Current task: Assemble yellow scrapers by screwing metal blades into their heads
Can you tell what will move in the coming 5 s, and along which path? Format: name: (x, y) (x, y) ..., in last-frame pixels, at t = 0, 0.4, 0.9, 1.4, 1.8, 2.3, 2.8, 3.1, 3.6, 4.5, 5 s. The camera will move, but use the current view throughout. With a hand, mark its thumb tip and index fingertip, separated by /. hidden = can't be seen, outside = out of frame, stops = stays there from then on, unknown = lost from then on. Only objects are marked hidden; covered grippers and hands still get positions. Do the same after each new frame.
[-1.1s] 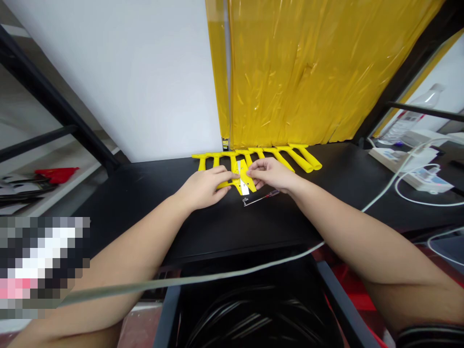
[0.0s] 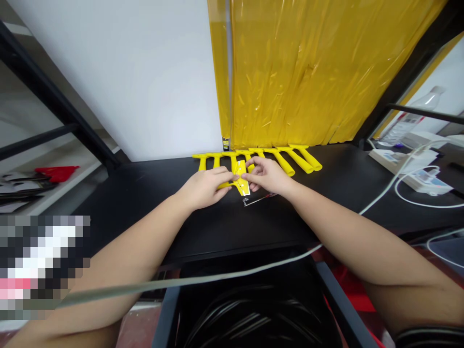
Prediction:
yellow scraper handle: (226, 184) (226, 184) (227, 188) (226, 184) (226, 186) (217, 179) (217, 180) (217, 180) (217, 181) (221, 185) (227, 187)
yellow scraper clamp plate: (241, 178) (242, 178) (245, 185) (242, 181) (242, 182) (233, 173) (234, 175) (233, 175) (234, 176) (238, 182) (244, 185)
left hand: (230, 187)/(236, 182) (229, 187)/(240, 178) (232, 192)/(240, 184) (229, 188)/(236, 180) (229, 189)/(238, 183) (222, 181)/(228, 174) (222, 183)/(229, 175) (222, 184)/(229, 176) (222, 185)/(229, 178) (226, 188)/(234, 183) (229, 190)/(240, 187)
right hand: (238, 178)/(245, 170) (239, 177)/(247, 169) (240, 186)/(242, 181) (239, 183)/(244, 179) (238, 183)/(244, 181) (250, 197)/(244, 198) (251, 198)/(240, 206) (252, 196)/(242, 204) (250, 203)/(241, 207) (245, 180)/(244, 179) (244, 180)/(251, 165)

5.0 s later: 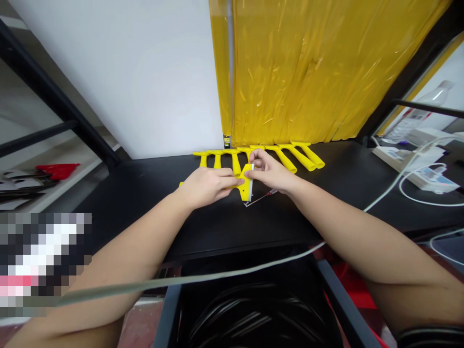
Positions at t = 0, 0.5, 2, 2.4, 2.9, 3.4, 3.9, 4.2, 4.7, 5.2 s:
yellow scraper handle: (228, 185) (227, 185) (227, 182) (227, 179) (228, 179) (219, 172) (221, 171) (208, 187) (205, 182) (204, 183)
metal scraper blade: (252, 183) (250, 181) (248, 172) (247, 168) (247, 168) (240, 160) (239, 161) (234, 152) stops
yellow scraper clamp plate: (246, 183) (245, 181) (243, 176) (243, 171) (243, 171) (235, 163) (235, 164) (231, 156) stops
small silver screw: (246, 202) (246, 202) (246, 202) (246, 202) (246, 202) (246, 202) (244, 200) (243, 199) (243, 194) (250, 167)
left hand: (231, 188)/(241, 185) (231, 187)/(239, 182) (230, 183)/(237, 179) (231, 181)/(238, 174) (230, 181)/(237, 174) (225, 174)/(231, 166) (226, 174)/(235, 168) (227, 167)/(225, 160) (222, 165)/(217, 157) (220, 167)/(222, 157)
right hand: (245, 177)/(252, 163) (248, 170)/(252, 162) (243, 186)/(246, 182) (243, 182)/(251, 168) (242, 182)/(238, 173) (248, 180)/(246, 181) (247, 206)/(240, 208) (247, 199)/(244, 202) (250, 194)/(247, 199) (250, 171)/(250, 170)

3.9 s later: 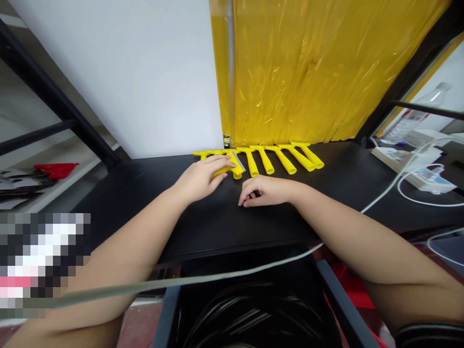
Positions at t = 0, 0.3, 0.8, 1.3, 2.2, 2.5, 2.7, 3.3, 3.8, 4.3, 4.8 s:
yellow scraper handle: (220, 171) (207, 187) (204, 182) (204, 182) (213, 190) (213, 191) (213, 192) (216, 193) (209, 187) stops
metal scraper blade: (239, 161) (234, 152) (232, 151) (232, 151) (238, 156) (236, 160) (236, 160) (237, 156) (230, 156) stops
yellow scraper clamp plate: (235, 164) (230, 156) (229, 157) (230, 158) (235, 163) (234, 166) (233, 165) (234, 162) (227, 161) stops
small red-handled screwdriver: (257, 196) (257, 196) (257, 196) (257, 196) (257, 196) (257, 196) (257, 196) (257, 196) (266, 195) (257, 168) (256, 168)
small silver screw: (243, 200) (242, 199) (242, 194) (249, 168) (244, 171) (244, 174) (243, 172) (243, 168) (232, 166) stops
left hand: (225, 174)/(234, 168) (227, 167)/(225, 160) (222, 165)/(217, 156) (220, 167)/(222, 157) (235, 171)/(226, 163) (236, 174)/(226, 168) (235, 173)/(226, 167) (238, 171)/(226, 164) (228, 167)/(218, 160) stops
right hand: (246, 206)/(240, 208) (247, 199)/(243, 202) (250, 194)/(247, 199) (250, 171)/(250, 170) (243, 172)/(248, 167) (245, 176)/(246, 175) (245, 174)/(245, 175) (244, 168)/(244, 171) (278, 197)/(275, 194) (259, 174)/(262, 173) (259, 173)/(262, 173)

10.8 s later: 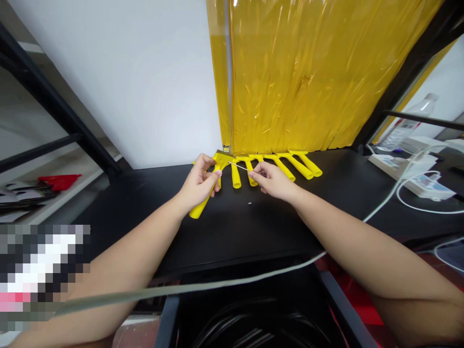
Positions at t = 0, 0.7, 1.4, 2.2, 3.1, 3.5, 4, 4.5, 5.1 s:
yellow scraper handle: (209, 189) (208, 189) (209, 190) (209, 192) (205, 192) (212, 198) (219, 209) stops
metal scraper blade: (225, 154) (225, 154) (226, 155) (225, 155) (223, 159) (236, 169) (243, 177) stops
yellow scraper clamp plate: (223, 159) (223, 158) (223, 160) (223, 160) (221, 164) (233, 174) (241, 183) stops
small red-handled screwdriver: (252, 172) (254, 170) (253, 170) (252, 170) (250, 197) (253, 175) (249, 174) stops
small silver screw: (249, 203) (249, 203) (249, 203) (249, 203) (250, 204) (246, 181) (241, 180) stops
left hand: (224, 172)/(212, 168) (223, 171)/(212, 167) (223, 172)/(214, 168) (224, 171)/(213, 168) (220, 171)/(213, 165) (232, 180)/(224, 174) (244, 188)/(235, 182) (244, 191)/(236, 186) (241, 189)/(234, 184)
right hand: (246, 174)/(255, 177) (249, 172)/(255, 169) (252, 164)/(255, 176) (247, 168)/(257, 179) (253, 205)/(251, 208) (245, 184)/(247, 182) (242, 182)/(242, 181) (241, 186)/(246, 180) (243, 186)/(245, 179)

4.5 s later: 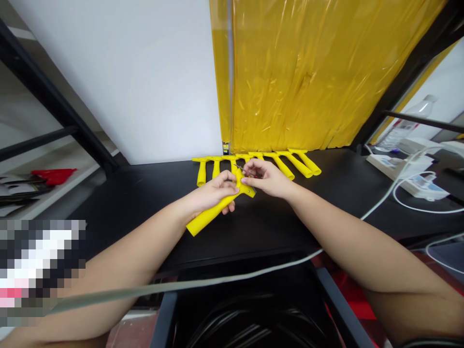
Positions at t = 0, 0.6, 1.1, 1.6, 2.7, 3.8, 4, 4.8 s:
yellow scraper handle: (217, 207) (216, 204) (213, 197) (213, 198) (211, 195) stops
metal scraper blade: (244, 177) (244, 177) (229, 162) (230, 162) (225, 158) (229, 159) (229, 158) (226, 156)
yellow scraper clamp plate: (242, 184) (242, 183) (227, 167) (227, 167) (222, 162) (226, 164) (226, 163) (223, 161)
small silver screw: (241, 180) (238, 179) (226, 165) (226, 166) (223, 161) stops
left hand: (244, 188)/(236, 183) (241, 186)/(234, 181) (229, 174)/(221, 168) (231, 176)/(223, 171) (226, 174)/(220, 167) (229, 175)/(218, 160) (228, 176)/(220, 160) (228, 174)/(220, 166)
right hand: (241, 183)/(246, 177) (243, 183)/(245, 176) (252, 173)/(247, 172) (249, 176)/(252, 172) (247, 172)/(252, 170) (248, 171)/(257, 172) (248, 171)/(258, 173) (249, 171)/(254, 172)

